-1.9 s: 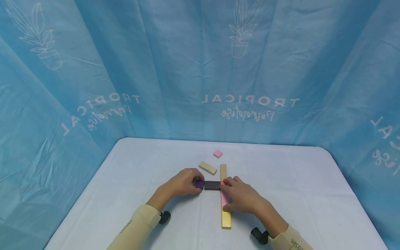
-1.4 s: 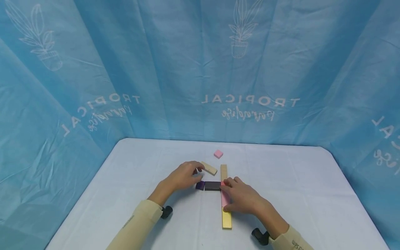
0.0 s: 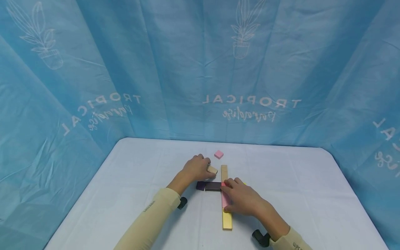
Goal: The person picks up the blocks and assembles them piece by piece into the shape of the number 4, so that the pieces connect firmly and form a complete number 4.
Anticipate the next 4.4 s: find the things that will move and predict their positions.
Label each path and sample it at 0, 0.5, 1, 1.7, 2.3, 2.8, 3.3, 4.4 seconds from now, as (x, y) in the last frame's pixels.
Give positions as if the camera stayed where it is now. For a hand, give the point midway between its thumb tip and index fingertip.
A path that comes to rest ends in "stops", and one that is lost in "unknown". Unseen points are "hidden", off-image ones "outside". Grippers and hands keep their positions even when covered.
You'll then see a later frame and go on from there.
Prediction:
light wooden rectangular block: (211, 169) (211, 170) (207, 173) stops
left hand: (208, 169) (207, 169) (205, 170) (204, 173) (204, 172) (203, 174) stops

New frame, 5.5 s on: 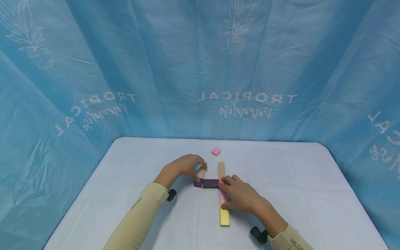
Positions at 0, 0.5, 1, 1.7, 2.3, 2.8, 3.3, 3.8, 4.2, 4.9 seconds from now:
left hand: (199, 174) (200, 174) (202, 162) (208, 155) (211, 152) (214, 151) (214, 152) (215, 151) (213, 151) (208, 153)

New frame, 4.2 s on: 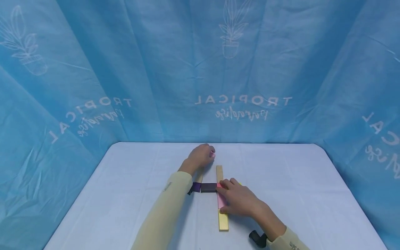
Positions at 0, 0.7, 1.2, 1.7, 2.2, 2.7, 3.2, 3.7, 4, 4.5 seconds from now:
small pink square block: (212, 154) (208, 157) (205, 159) (204, 161) (204, 161) (204, 160) (204, 160) (203, 159) (203, 159) hidden
left hand: (210, 154) (206, 157) (203, 160) (203, 162) (202, 163) (202, 158) (203, 161) (203, 161) (203, 159) (202, 158)

